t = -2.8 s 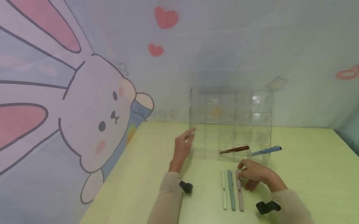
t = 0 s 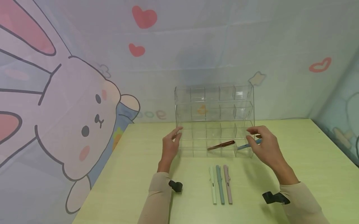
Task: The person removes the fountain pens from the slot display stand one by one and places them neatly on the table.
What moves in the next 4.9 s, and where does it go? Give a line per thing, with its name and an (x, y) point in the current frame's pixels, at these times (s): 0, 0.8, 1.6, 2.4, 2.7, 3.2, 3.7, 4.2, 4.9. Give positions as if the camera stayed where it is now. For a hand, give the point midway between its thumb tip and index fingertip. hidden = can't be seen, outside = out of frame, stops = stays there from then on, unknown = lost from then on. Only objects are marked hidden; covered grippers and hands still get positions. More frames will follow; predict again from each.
blue fountain pen: (250, 144) (250, 144) (252, 145) (252, 144) (251, 142) (252, 139) (255, 136) (259, 134) (258, 138)
right hand: (242, 132) (248, 134) (250, 138) (249, 136) (250, 133) (254, 129) (255, 127) (259, 125) (259, 125)

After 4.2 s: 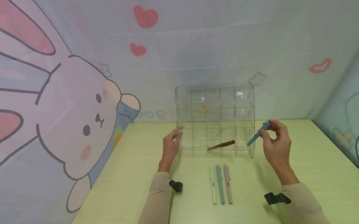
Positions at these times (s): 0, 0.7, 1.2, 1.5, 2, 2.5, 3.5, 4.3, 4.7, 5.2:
blue fountain pen: (259, 134) (257, 137) (255, 143) (252, 147) (248, 154) (249, 168) (246, 185) (240, 184) (239, 183) (237, 184)
right hand: (259, 125) (259, 125) (253, 127) (250, 130) (245, 136) (239, 149) (235, 167) (231, 165) stops

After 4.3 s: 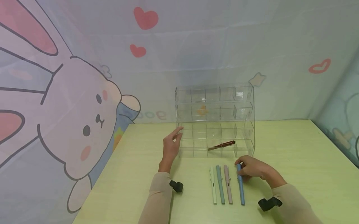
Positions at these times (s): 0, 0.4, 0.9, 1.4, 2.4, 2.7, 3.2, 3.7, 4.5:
right hand: (232, 166) (230, 165) (229, 166) (228, 166) (229, 167) (229, 167) (230, 167) (232, 163) (230, 157)

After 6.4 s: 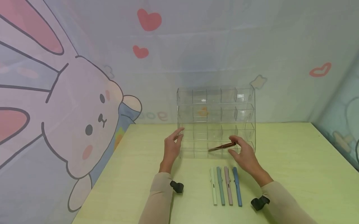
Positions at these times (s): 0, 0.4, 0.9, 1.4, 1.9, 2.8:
reddish-brown fountain pen: (222, 147) (222, 146) (224, 146) (229, 143) (237, 138) (248, 136)
right hand: (225, 142) (223, 142) (223, 141) (229, 137) (238, 130) (248, 125)

